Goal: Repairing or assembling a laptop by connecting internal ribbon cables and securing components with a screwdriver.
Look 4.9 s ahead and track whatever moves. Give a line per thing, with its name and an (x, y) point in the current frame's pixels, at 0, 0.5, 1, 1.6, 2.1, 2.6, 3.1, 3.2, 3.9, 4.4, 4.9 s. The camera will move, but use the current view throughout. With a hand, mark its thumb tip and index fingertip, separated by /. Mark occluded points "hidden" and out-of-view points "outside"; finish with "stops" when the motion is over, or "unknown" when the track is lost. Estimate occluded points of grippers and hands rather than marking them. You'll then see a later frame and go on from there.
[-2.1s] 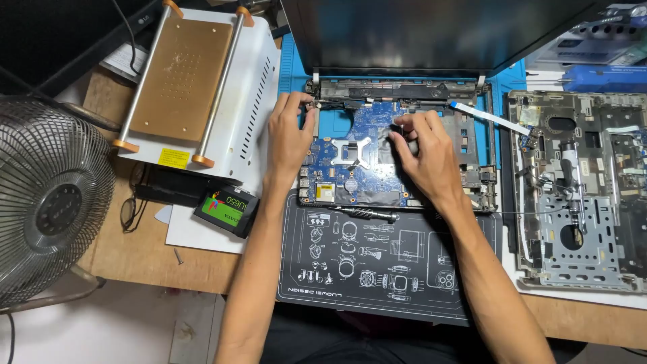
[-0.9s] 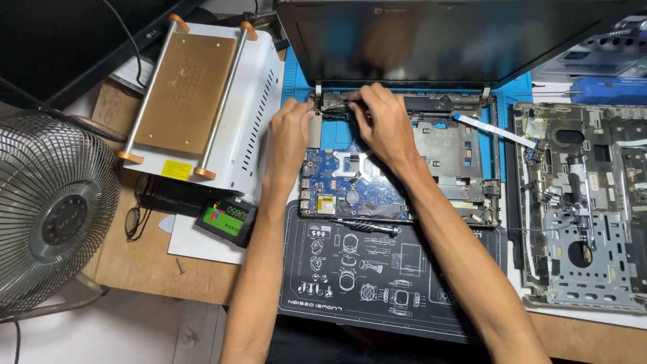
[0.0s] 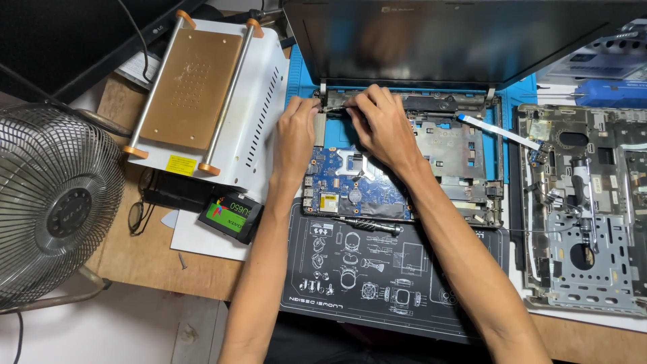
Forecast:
left hand: (315, 108)/(319, 102) (312, 111)/(320, 106) (316, 105)/(320, 101) (317, 109)/(320, 103) (316, 107)/(326, 106) (313, 110)/(325, 116) (313, 112)/(326, 115) (313, 113)/(326, 115) (317, 103)/(320, 101) (315, 108)/(319, 108) (313, 107)/(315, 107)
right hand: (351, 112)/(349, 108) (354, 120)/(338, 119) (356, 114)/(336, 117) (356, 119)/(339, 116) (360, 115)/(343, 111) (364, 111)/(344, 108) (362, 112)/(346, 113) (361, 114)/(346, 114) (357, 108)/(338, 115) stops

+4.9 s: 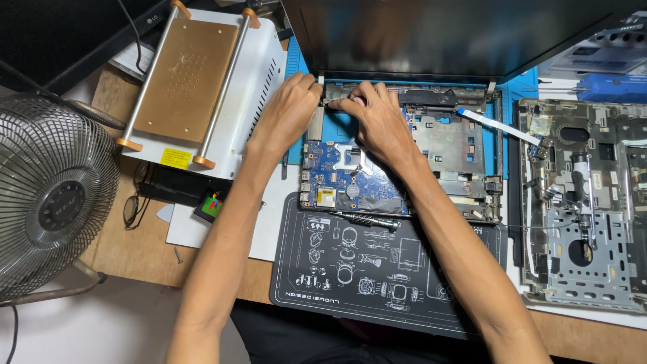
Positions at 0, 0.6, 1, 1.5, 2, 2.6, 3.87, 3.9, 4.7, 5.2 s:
black laptop display cable with connector: (326, 102) (329, 102) (327, 103) (328, 102) (327, 103) (330, 103) (336, 105) stops
left hand: (311, 100)/(313, 101) (309, 97)/(315, 95) (307, 102)/(313, 102) (307, 100)/(313, 101) (310, 100)/(314, 100) (309, 99)/(317, 101) (325, 115)/(320, 106) stops
right hand: (356, 103)/(336, 108) (371, 119)/(336, 101) (358, 104)/(338, 107) (358, 105)/(341, 110) (357, 104)/(337, 108) (358, 106)/(344, 114) (358, 105)/(352, 108) (358, 105)/(352, 108) (353, 104)/(350, 100) (353, 106)/(351, 102)

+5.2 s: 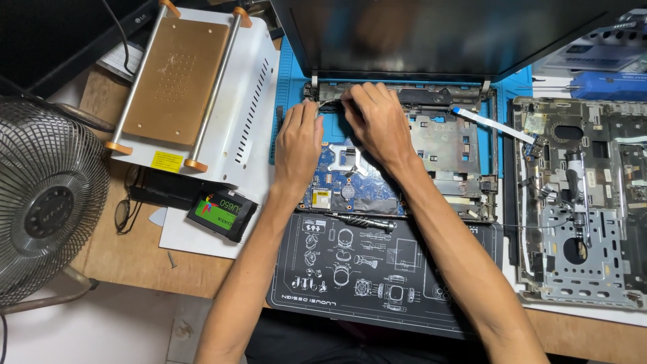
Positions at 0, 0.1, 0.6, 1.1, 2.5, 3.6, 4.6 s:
black laptop display cable with connector: (332, 105) (332, 105) (330, 105) (330, 105) (332, 106) (339, 107) (365, 106)
left hand: (320, 118)/(319, 109) (319, 118)/(320, 111) (319, 118)/(321, 107) (320, 119)/(321, 107) (317, 119)/(326, 109) (323, 121)/(329, 108) (353, 113)/(362, 112)
right hand: (347, 107)/(345, 102) (346, 107)/(345, 101) (344, 109)/(342, 104) (345, 109)/(343, 104) (345, 106)/(343, 104) (381, 99)/(380, 96) (381, 114)/(378, 114)

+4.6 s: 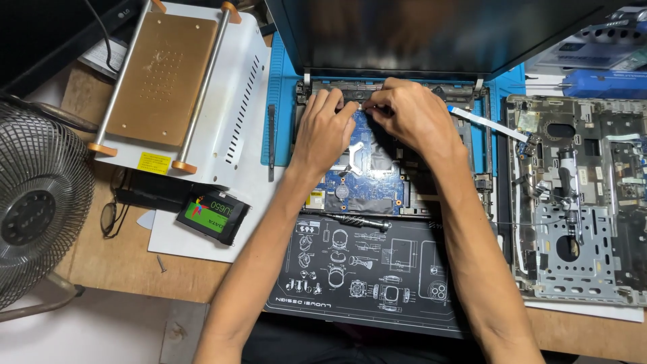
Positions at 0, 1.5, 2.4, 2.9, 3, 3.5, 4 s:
black laptop display cable with connector: (358, 104) (354, 106) (352, 107) (352, 108) (351, 108) (351, 109) (330, 105)
left hand: (346, 112)/(355, 111) (351, 112)/(355, 108) (352, 115)/(355, 107) (357, 114)/(355, 107) (357, 114)/(355, 107) (357, 114)/(354, 111) (301, 100)/(321, 80)
right hand: (374, 113)/(371, 112) (373, 111)/(372, 105) (371, 112)/(370, 106) (366, 113)/(369, 108) (366, 111)/(369, 108) (367, 110)/(366, 111) (356, 114)/(360, 101)

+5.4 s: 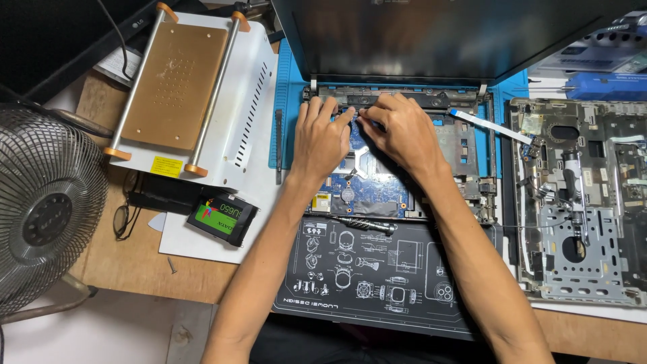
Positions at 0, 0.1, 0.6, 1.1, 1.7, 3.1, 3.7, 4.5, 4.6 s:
black laptop display cable with connector: (344, 109) (344, 109) (352, 112) (350, 113) (348, 112) (347, 110) (335, 112) (328, 111) (327, 111)
left hand: (339, 117)/(353, 111) (340, 118)/(352, 111) (339, 118)/(348, 112) (343, 116)/(348, 115) (348, 119)/(348, 113) (354, 113)/(346, 114) (312, 107)/(325, 111) (288, 103)/(306, 107) (289, 104)/(308, 107)
right hand: (364, 121)/(366, 121) (364, 121)/(366, 121) (367, 118)/(371, 111) (370, 120)/(366, 113) (369, 122)/(367, 112) (363, 114)/(364, 115) (364, 117)/(356, 113) (363, 122)/(342, 112) (363, 123)/(342, 111)

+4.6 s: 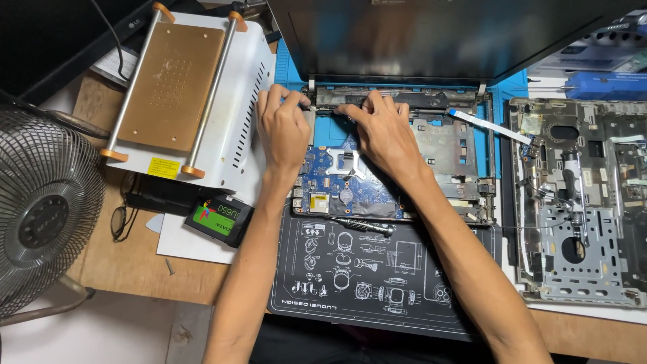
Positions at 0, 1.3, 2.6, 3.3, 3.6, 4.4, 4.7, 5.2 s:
black and silver precision screwdriver: (362, 225) (362, 225) (362, 225) (362, 225) (361, 227) (357, 230) (358, 232) (393, 164)
left hand: (287, 104)/(306, 108) (300, 106)/(307, 97) (311, 101)/(315, 100) (302, 113)/(311, 101) (305, 117)/(313, 101) (306, 116)/(313, 100) (306, 117)/(314, 101) (329, 115)/(338, 107)
right hand: (361, 123)/(340, 111) (361, 123)/(339, 110) (362, 123)/(340, 111) (362, 125)/(340, 113) (354, 179)/(344, 171) (368, 237)/(363, 229) (363, 238)/(360, 228) (393, 175)/(396, 166)

